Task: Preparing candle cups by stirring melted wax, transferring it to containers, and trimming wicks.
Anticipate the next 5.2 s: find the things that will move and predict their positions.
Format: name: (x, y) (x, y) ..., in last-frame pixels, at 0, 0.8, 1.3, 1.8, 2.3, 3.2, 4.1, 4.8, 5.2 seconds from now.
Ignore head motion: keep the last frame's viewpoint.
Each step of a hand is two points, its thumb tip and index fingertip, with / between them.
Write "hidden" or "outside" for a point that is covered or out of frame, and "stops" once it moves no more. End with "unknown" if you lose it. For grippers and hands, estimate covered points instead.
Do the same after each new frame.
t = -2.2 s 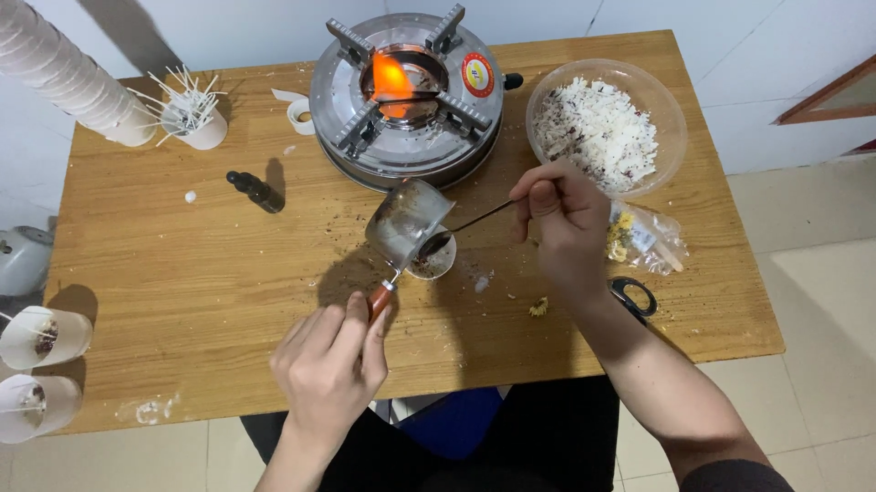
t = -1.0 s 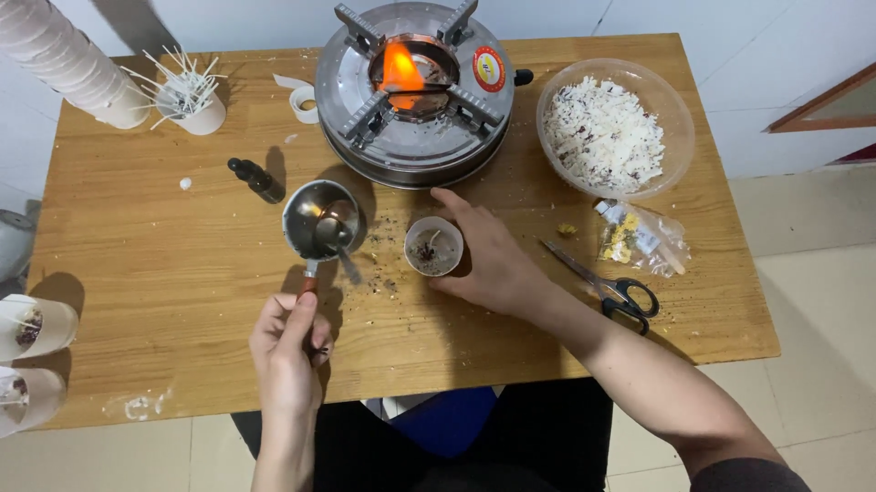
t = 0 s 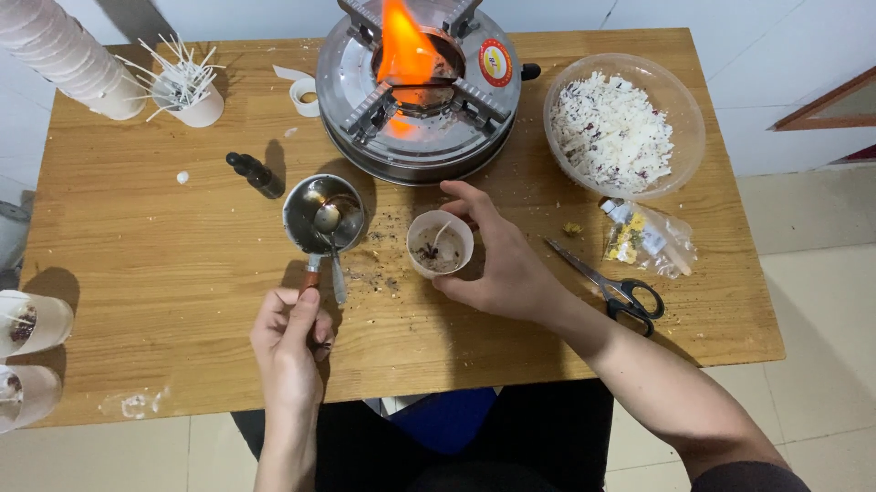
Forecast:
left hand: (309, 291)/(306, 317) (313, 292)/(311, 313) (313, 291)/(313, 310) (315, 289)/(314, 311) (319, 288)/(318, 310) stops
right hand: (433, 284)/(442, 187) (431, 281)/(435, 185) (427, 282)/(434, 188) (433, 278)/(440, 186) (434, 273)/(458, 166) (434, 263)/(443, 169) (428, 269)/(440, 175) (432, 264)/(438, 179) (426, 275)/(437, 179)

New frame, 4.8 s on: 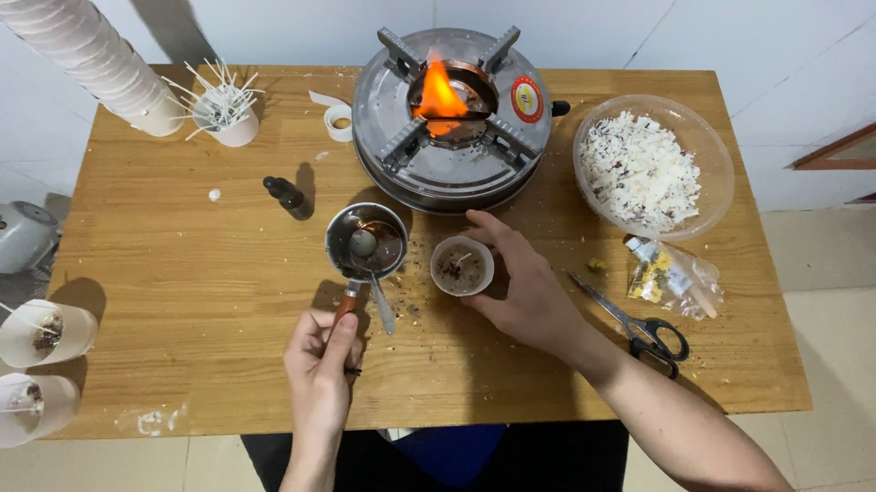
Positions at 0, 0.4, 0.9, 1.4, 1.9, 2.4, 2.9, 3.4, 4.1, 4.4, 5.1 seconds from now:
small steel saucepan with wooden handle: (367, 243) (366, 242) (366, 244) (366, 243) (375, 253) (361, 258) (296, 265) (281, 270) stops
metal spoon: (374, 276) (372, 275) (373, 274) (373, 276) (384, 288) (377, 288) (308, 291) (298, 295) stops
yellow dried flower: hidden hidden hidden hidden hidden hidden hidden (587, 360) (583, 310) (581, 288) (545, 282)
left hand: (350, 317)/(348, 335) (349, 317)/(347, 337) (349, 318)/(347, 337) (349, 318)/(349, 335) (363, 334)/(361, 348) (345, 341)/(344, 359) (278, 337)/(280, 347) (258, 369)/(202, 364) (476, 250)/(469, 238) (463, 245)/(451, 237) (530, 275)/(538, 269)
right hand: (458, 298)/(469, 215) (451, 309)/(467, 214) (457, 302)/(467, 215) (458, 303)/(469, 215) (452, 341)/(446, 311) (451, 338)/(444, 314) (494, 292)/(501, 271) (593, 260)/(584, 223) (573, 362)/(560, 353) (542, 289)/(523, 289) (540, 273)/(545, 243)

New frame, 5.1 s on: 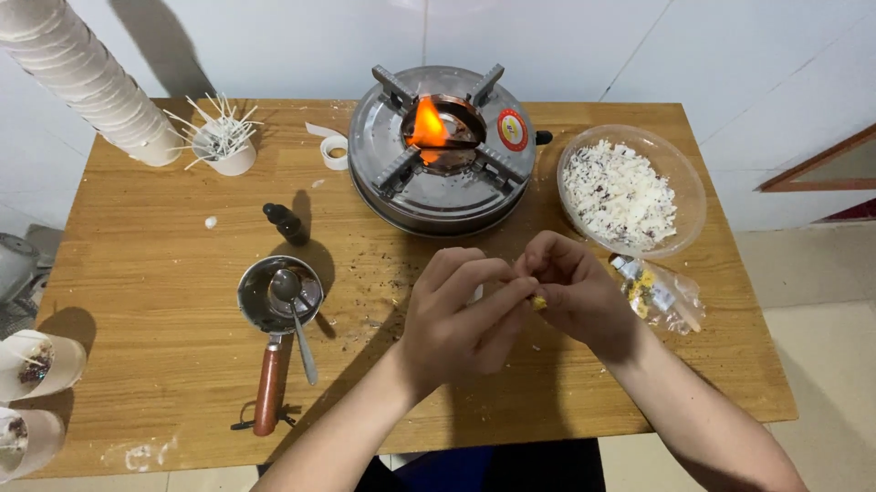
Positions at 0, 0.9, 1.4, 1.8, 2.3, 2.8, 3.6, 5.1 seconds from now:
yellow dried flower: (539, 301) (491, 277) (390, 235) (384, 226) (436, 234) (453, 240) (445, 277) (447, 282)
black-handled scissors: (628, 348) (628, 348) (627, 349) (618, 260) (574, 222) (529, 287) (507, 319) (507, 320)
clear plastic bag of yellow dried flowers: (660, 297) (644, 311) (637, 318) (633, 344) (638, 334) (643, 323) stops
left hand: (525, 294)/(532, 288) (474, 276)/(486, 268) (385, 236)/(385, 225) (389, 224)/(389, 222) (426, 232)/(435, 233) (441, 244)/(443, 247) (434, 280)/(440, 292) (436, 281)/(442, 292)
right hand: (532, 293)/(536, 264) (598, 292)/(585, 277) (629, 390)/(635, 340) (620, 300)/(611, 239) (570, 270)/(547, 213) (527, 321)/(504, 274) (512, 347)/(488, 310) (515, 349)/(491, 318)

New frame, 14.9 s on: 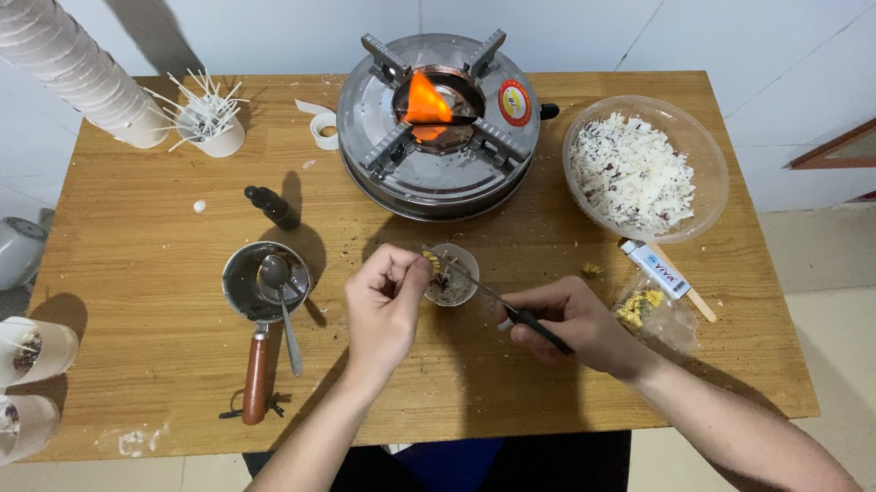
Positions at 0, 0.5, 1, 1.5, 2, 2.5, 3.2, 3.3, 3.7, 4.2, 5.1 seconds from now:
yellow dried flower: (431, 261) (433, 262) (433, 262) (433, 261) (433, 264) (433, 264) (435, 267) (434, 268) (430, 268) (539, 365) hidden
black-handled scissors: (506, 306) (506, 307) (507, 306) (508, 305) (507, 308) (506, 307) (505, 307) (504, 308) (536, 271) (603, 319) (589, 311)
left hand: (425, 260)/(430, 275) (425, 261)/(432, 273) (425, 261)/(432, 274) (425, 261)/(432, 273) (426, 261)/(433, 274) (425, 262)/(432, 274) (426, 261)/(433, 273) (425, 262)/(432, 274) (427, 267)/(429, 280) (535, 364)/(522, 376) (551, 371)/(585, 351)
right hand: (510, 335)/(493, 312) (509, 333)/(490, 308) (510, 333)/(496, 319) (511, 336)/(498, 322) (508, 336)/(490, 315) (508, 336)/(489, 312) (507, 336)/(490, 314) (506, 337)/(486, 311) (526, 300)/(531, 257) (609, 346)/(616, 331) (601, 326)/(594, 298)

